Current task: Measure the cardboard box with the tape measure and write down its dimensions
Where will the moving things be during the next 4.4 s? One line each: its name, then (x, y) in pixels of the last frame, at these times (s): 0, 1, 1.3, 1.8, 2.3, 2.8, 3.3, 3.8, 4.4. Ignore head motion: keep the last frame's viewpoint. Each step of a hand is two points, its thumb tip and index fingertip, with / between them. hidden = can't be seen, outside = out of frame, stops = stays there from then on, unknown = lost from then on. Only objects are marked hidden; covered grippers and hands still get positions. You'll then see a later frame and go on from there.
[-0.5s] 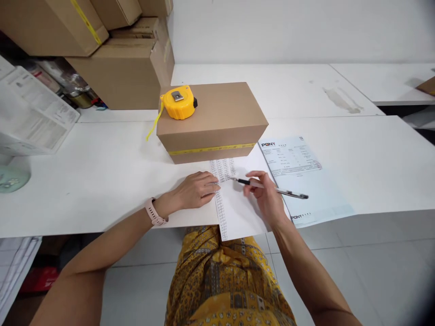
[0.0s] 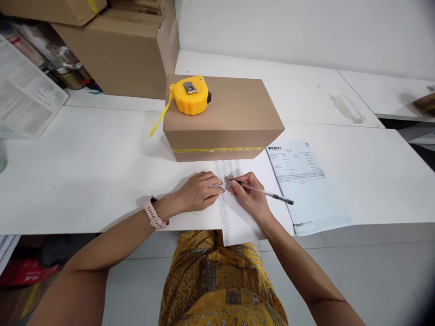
black and clear pen: (262, 191) (262, 189) (263, 189) (263, 189) (263, 189) (262, 188) (262, 178) stops

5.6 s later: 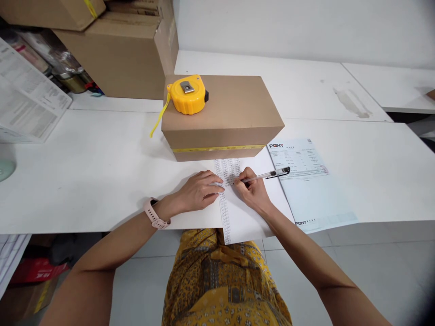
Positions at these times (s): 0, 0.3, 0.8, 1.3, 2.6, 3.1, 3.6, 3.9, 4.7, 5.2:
yellow tape measure: (188, 94) (188, 94) (188, 94) (188, 94) (223, 188) (192, 122) (140, 88) (142, 86) (136, 94) (140, 129)
black and clear pen: (263, 176) (264, 176) (267, 176) (274, 189) stops
left hand: (218, 192)/(223, 192) (218, 191)/(223, 192) (219, 191)/(223, 192) (206, 171)/(218, 168) (247, 219)/(222, 143) (196, 119)/(185, 94) (143, 66)/(148, 78) (142, 67)/(150, 82) (139, 76)/(147, 91) (157, 142)/(168, 138)
right hand: (235, 182)/(242, 184) (236, 181)/(243, 184) (237, 179)/(244, 182) (284, 178)/(272, 168) (388, 185)/(308, 156) (293, 70)/(281, 117) (271, 82)/(267, 101) (265, 87)/(266, 102) (262, 89)/(265, 107) (279, 62)/(276, 85)

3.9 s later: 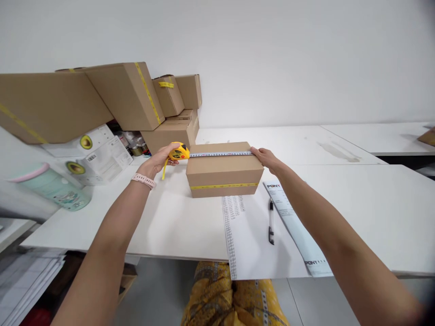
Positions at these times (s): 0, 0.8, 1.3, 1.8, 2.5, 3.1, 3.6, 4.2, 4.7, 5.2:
yellow tape measure: (179, 152) (176, 156) (177, 172) (227, 202) (237, 198) (238, 201) (186, 193) (225, 212) (229, 222) (232, 220)
cardboard box with yellow tape: (224, 168) (224, 168) (224, 168) (224, 168) (224, 168) (224, 168) (223, 169) (227, 158) stops
left hand: (182, 145)/(183, 150) (180, 149)/(181, 154) (185, 177)/(190, 177) (230, 188)/(235, 195) (240, 180)/(244, 191) (241, 189)/(244, 196) (192, 184)/(187, 182) (234, 210)/(226, 198) (237, 219)/(234, 211) (243, 218)/(234, 207)
right hand: (250, 148)/(253, 156) (249, 149)/(253, 159) (253, 137)/(255, 147) (234, 129)/(229, 138) (226, 142)/(222, 143) (226, 136)/(223, 135) (259, 159)/(254, 155) (251, 136)/(252, 141) (246, 135)/(235, 130) (238, 141)/(226, 132)

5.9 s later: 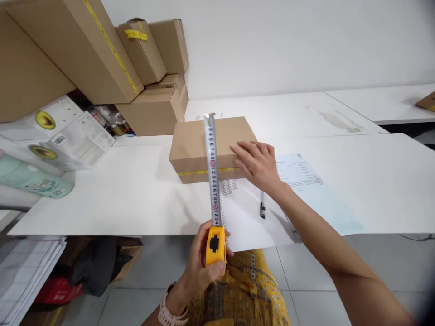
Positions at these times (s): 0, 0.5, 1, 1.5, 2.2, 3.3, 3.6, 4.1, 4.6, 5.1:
yellow tape measure: (215, 247) (225, 262) (179, 163) (190, 138) stops
black and clear pen: (262, 201) (262, 201) (263, 197) (296, 207) (261, 188) stops
left hand: (224, 264)/(221, 227) (235, 284)/(219, 230) (199, 178)/(172, 148) (204, 163)/(209, 156) (222, 206)/(227, 199) (220, 201)/(226, 199) stops
right hand: (237, 159)/(232, 148) (253, 199)/(247, 191) (256, 187)/(265, 185) (269, 201)/(264, 193) (234, 189)/(238, 192) (233, 191)/(240, 196) stops

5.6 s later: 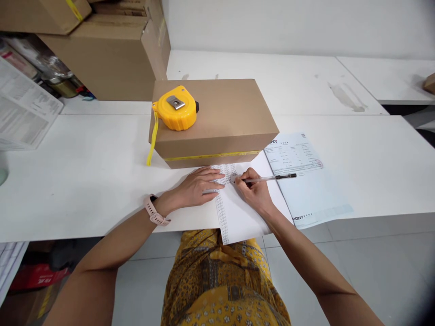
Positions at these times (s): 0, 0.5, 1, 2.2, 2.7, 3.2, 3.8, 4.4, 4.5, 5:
yellow tape measure: (177, 109) (177, 109) (177, 109) (176, 106) (209, 196) (189, 215) (127, 105) (128, 106) (127, 106) (126, 110)
black and clear pen: (266, 178) (266, 178) (267, 178) (259, 194) stops
left hand: (217, 191)/(224, 188) (217, 191)/(223, 188) (217, 192)/(224, 189) (188, 129)/(173, 92) (227, 230)/(214, 191) (194, 254)/(183, 207) (112, 96)/(125, 99) (111, 95)/(134, 99) (108, 94)/(133, 99) (106, 99)/(132, 106)
right hand: (235, 179)/(243, 184) (235, 179)/(244, 184) (236, 179)/(245, 183) (277, 179)/(264, 165) (276, 189)/(263, 182) (268, 210)/(266, 215) (266, 101)/(267, 113) (261, 103)/(262, 114) (260, 103)/(261, 114) (255, 99)/(263, 112)

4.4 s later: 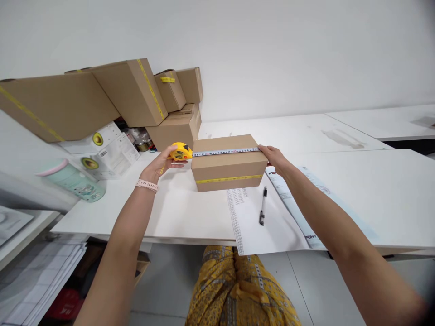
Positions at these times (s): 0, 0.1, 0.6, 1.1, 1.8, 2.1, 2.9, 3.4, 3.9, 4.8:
yellow tape measure: (180, 152) (180, 152) (179, 154) (179, 155) (178, 153) (185, 171) (252, 197) (246, 198) (186, 192) (221, 177)
cardboard box with yellow tape: (228, 162) (228, 162) (228, 162) (228, 162) (228, 162) (228, 162) (228, 162) (228, 162) (226, 162) (217, 138)
left hand: (180, 147)/(186, 148) (179, 146)/(185, 148) (177, 148)/(184, 151) (178, 149)/(184, 152) (177, 147)/(182, 149) (187, 173)/(193, 168) (257, 185)/(256, 187) (252, 188)/(252, 189) (192, 187)/(187, 181) (230, 171)/(225, 166)
right hand: (257, 146)/(260, 153) (256, 146)/(259, 153) (254, 145)/(260, 151) (255, 143)/(259, 150) (255, 144)/(258, 151) (256, 126)/(256, 136) (237, 134)/(233, 140) (235, 126)/(233, 135) (264, 154)/(259, 149) (239, 114)/(239, 121)

